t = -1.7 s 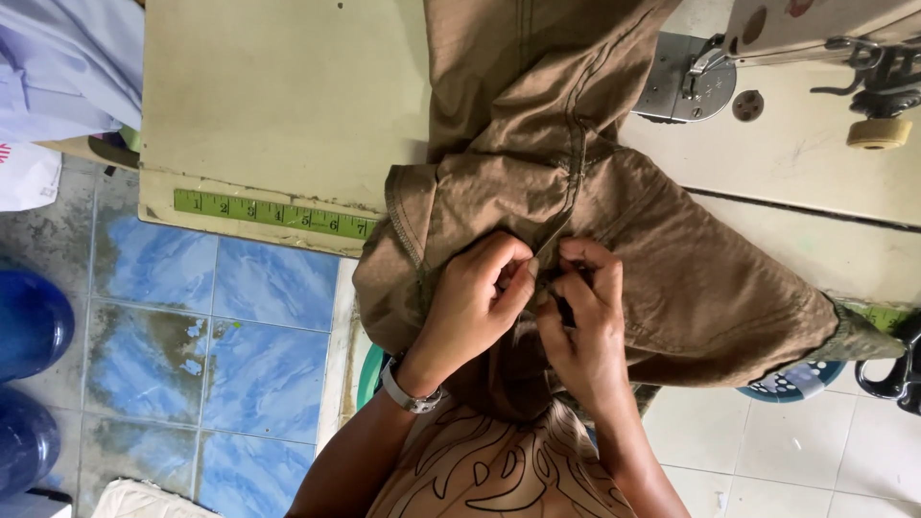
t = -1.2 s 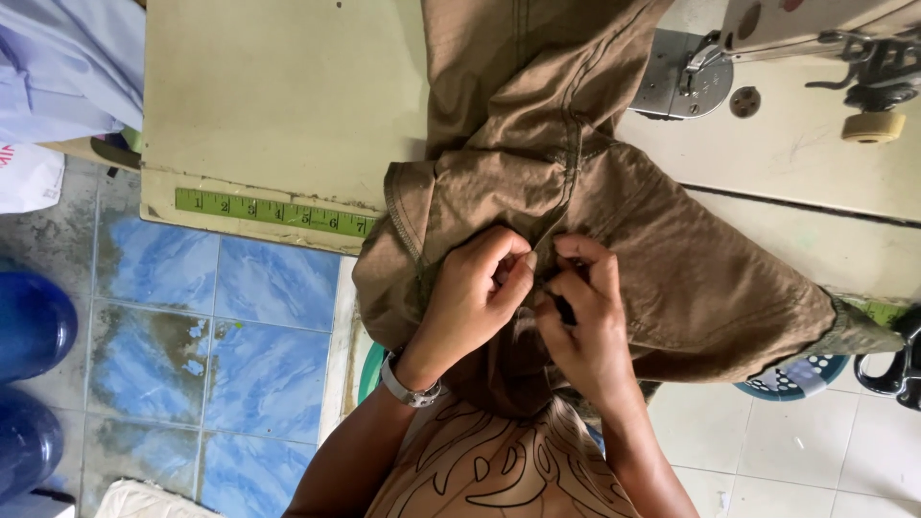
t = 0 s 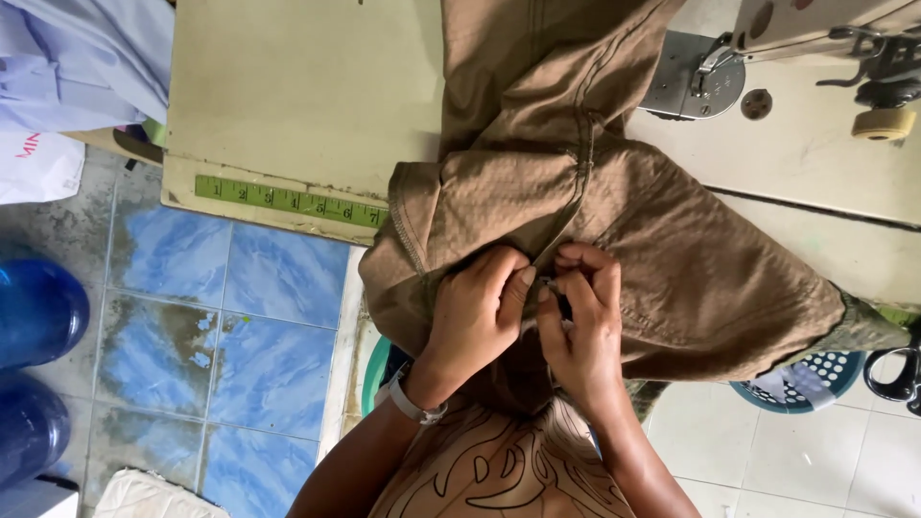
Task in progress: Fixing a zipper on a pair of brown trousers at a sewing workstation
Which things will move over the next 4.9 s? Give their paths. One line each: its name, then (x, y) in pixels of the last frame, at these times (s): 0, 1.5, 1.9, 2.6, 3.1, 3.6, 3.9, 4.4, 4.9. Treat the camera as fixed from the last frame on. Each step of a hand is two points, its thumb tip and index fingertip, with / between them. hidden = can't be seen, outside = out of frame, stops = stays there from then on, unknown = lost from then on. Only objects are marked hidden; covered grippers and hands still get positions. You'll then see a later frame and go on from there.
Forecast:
brown trousers with camouflage trim: (583, 211) (585, 196) (593, 171) (593, 181) (597, 188) (600, 194) (603, 192) (603, 183) (592, 181)
razor blade: (548, 283) (582, 248) (609, 190) (610, 218) (611, 233) (661, 259) (644, 246) (575, 236) (556, 237)
left hand: (533, 268)/(528, 279) (526, 281)/(536, 260) (498, 214)/(524, 201) (395, 309)/(409, 322) (375, 280)/(358, 275) (570, 235)/(540, 232) (574, 222)/(538, 220) (552, 226)/(539, 234) (541, 225)/(530, 241)
right hand: (547, 288)/(553, 295) (583, 246)/(578, 243) (612, 197)/(595, 193) (618, 217)/(602, 211) (621, 231)/(602, 229) (665, 264)/(652, 269) (650, 250)/(629, 253) (578, 239)/(583, 247) (554, 239)/(560, 244)

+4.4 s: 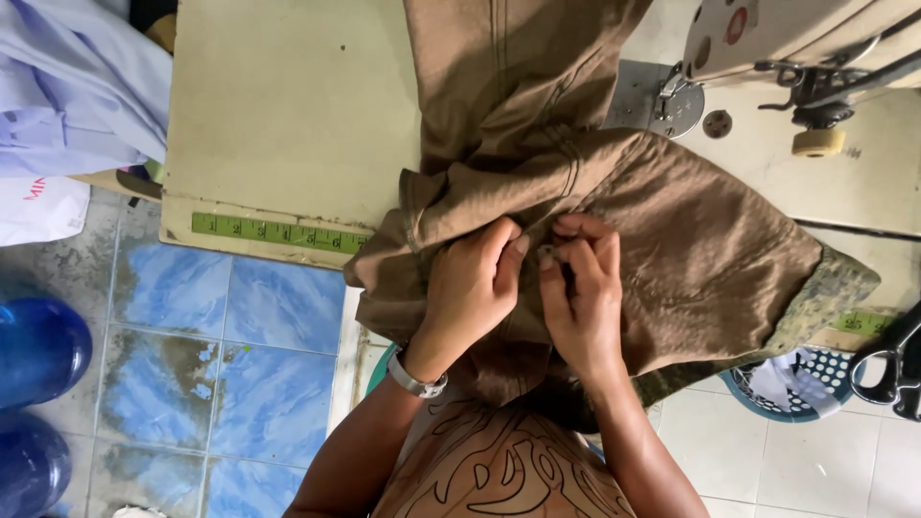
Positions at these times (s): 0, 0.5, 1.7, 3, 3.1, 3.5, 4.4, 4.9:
brown trousers with camouflage trim: (570, 201) (559, 200) (555, 203) (561, 212) (559, 212) (560, 212) (553, 209) (553, 209)
razor blade: (547, 252) (529, 253) (527, 258) (584, 280) (582, 282) (532, 276) (519, 273) (515, 277)
left hand: (526, 244)/(515, 252) (514, 243)/(505, 259) (509, 237)/(505, 255) (525, 263)/(502, 266) (516, 260)/(504, 267) (512, 269)/(506, 269) (505, 268)/(502, 272) (504, 268)/(502, 271)
right hand: (550, 255)/(555, 262) (527, 256)/(534, 260) (529, 261)/(534, 275) (595, 276)/(583, 259) (586, 277)/(571, 269) (532, 279)/(537, 286) (519, 278)/(525, 283) (516, 283)/(521, 288)

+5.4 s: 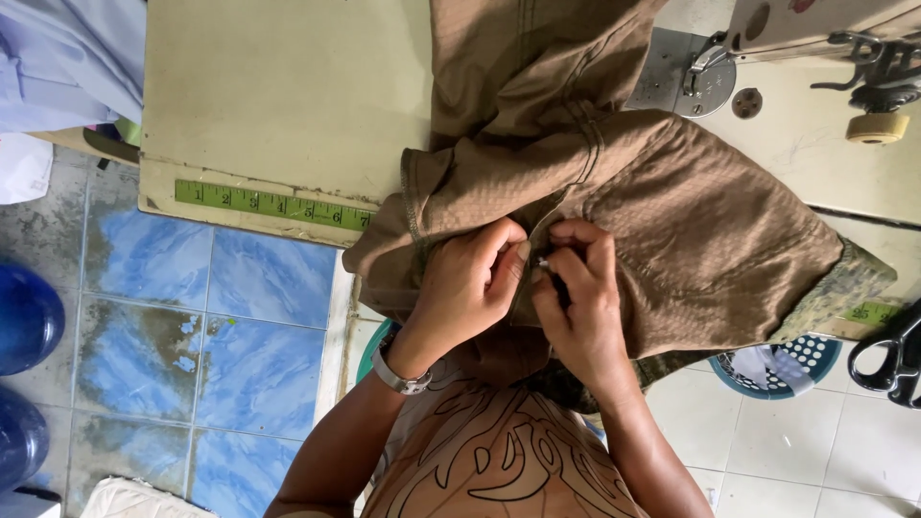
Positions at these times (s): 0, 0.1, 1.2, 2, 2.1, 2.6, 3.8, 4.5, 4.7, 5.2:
razor blade: (538, 263) (541, 266) (531, 274) (525, 285) (527, 283) (530, 283) (537, 295) (519, 297) (516, 296) (512, 301)
left hand: (529, 249)/(528, 253) (527, 248)/(527, 253) (518, 268)/(517, 278) (515, 267)/(509, 282) (513, 266)/(509, 281) (512, 268)/(510, 282) (508, 284)/(504, 291) (505, 284)/(502, 297) stops
right hand: (540, 270)/(547, 274) (544, 270)/(551, 276) (531, 277)/(539, 283) (526, 287)/(533, 290) (528, 287)/(536, 293) (529, 287)/(538, 290) (538, 295)/(531, 289) (522, 298)/(522, 308) (518, 301)/(522, 306) (514, 307)/(520, 310)

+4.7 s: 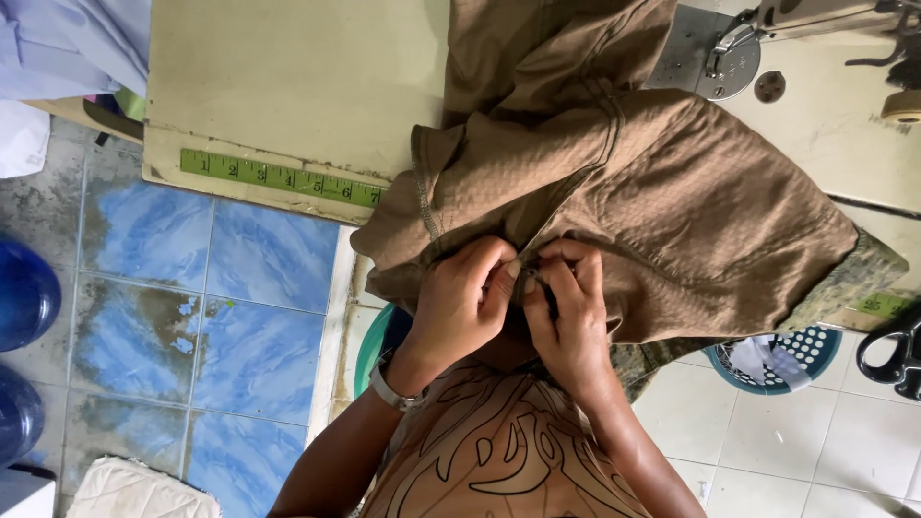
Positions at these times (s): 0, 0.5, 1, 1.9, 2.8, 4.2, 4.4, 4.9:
razor blade: (530, 273) (525, 279) (521, 285) (646, 198) (658, 197) (553, 241) (571, 247) (554, 241)
left hand: (521, 258)/(517, 273) (517, 257)/(514, 274) (513, 258)/(510, 275) (413, 260)/(381, 251) (509, 248)/(510, 237) (505, 231)/(506, 233) (527, 226)/(508, 236) (529, 224)/(509, 235)
right hand: (532, 278)/(536, 284) (528, 284)/(533, 288) (523, 291)/(529, 294) (648, 186)/(628, 195) (663, 182)/(644, 187) (554, 242)/(549, 248) (572, 240)/(563, 232) (552, 243)/(558, 250)

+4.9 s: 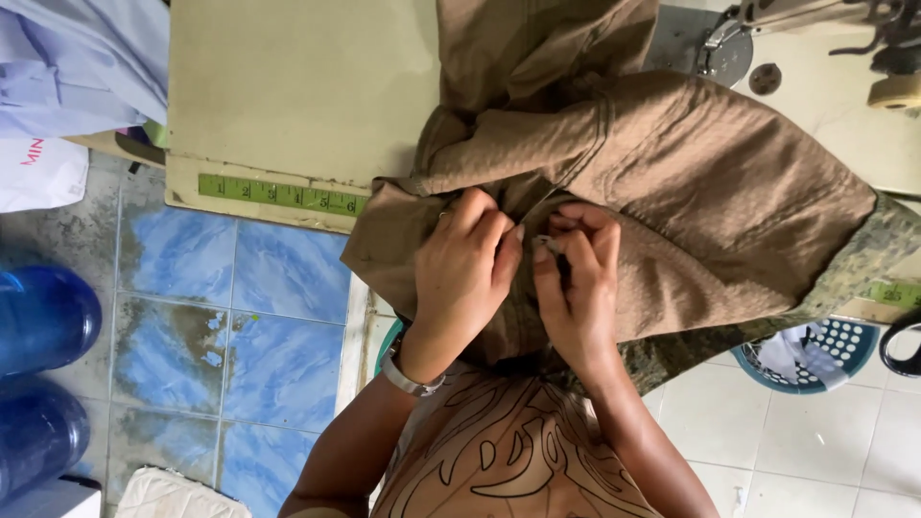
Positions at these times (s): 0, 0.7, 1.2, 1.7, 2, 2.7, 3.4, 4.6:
razor blade: (545, 245) (528, 251) (527, 253) (528, 256) (526, 254) (585, 228) (540, 252) (521, 260)
left hand: (520, 229)/(501, 241) (518, 224)/(501, 247) (517, 225)/(500, 246) (515, 224)/(498, 247) (516, 223)/(499, 247) (525, 264)/(526, 252) (515, 248)/(505, 262) (508, 238)/(499, 262)
right hand: (543, 247)/(551, 253) (529, 255)/(536, 259) (526, 260)/(537, 265) (525, 267)/(537, 273) (526, 265)/(538, 270) (593, 215)/(575, 225) (541, 258)/(540, 260) (520, 265)/(528, 274)

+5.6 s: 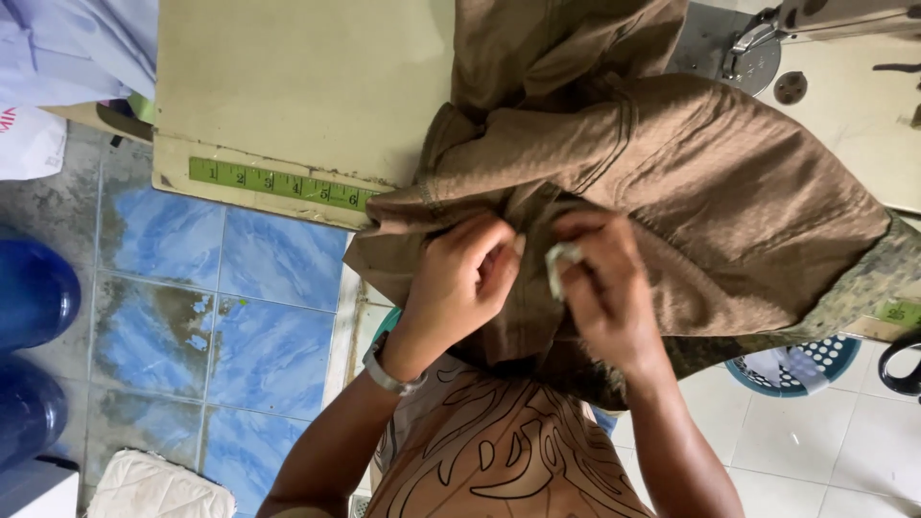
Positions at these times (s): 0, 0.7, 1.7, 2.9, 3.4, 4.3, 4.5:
brown trousers with camouflage trim: (616, 177) (644, 186) (626, 204) (628, 193) (617, 187) (607, 192) (608, 194)
razor blade: (561, 263) (632, 201) (603, 265) (538, 276) (526, 268) (532, 271) (547, 260)
left hand: (517, 241)/(514, 254) (410, 293)/(396, 287) (523, 296)/(515, 290) (519, 262)/(512, 277) (508, 256)/(506, 276) (495, 259)/(493, 273) (480, 285)/(471, 289)
right hand: (553, 262)/(558, 272) (628, 200)/(606, 201) (611, 260)/(599, 255) (540, 279)/(540, 278) (529, 273)/(533, 277) (528, 278)/(540, 283) (548, 262)/(544, 270)

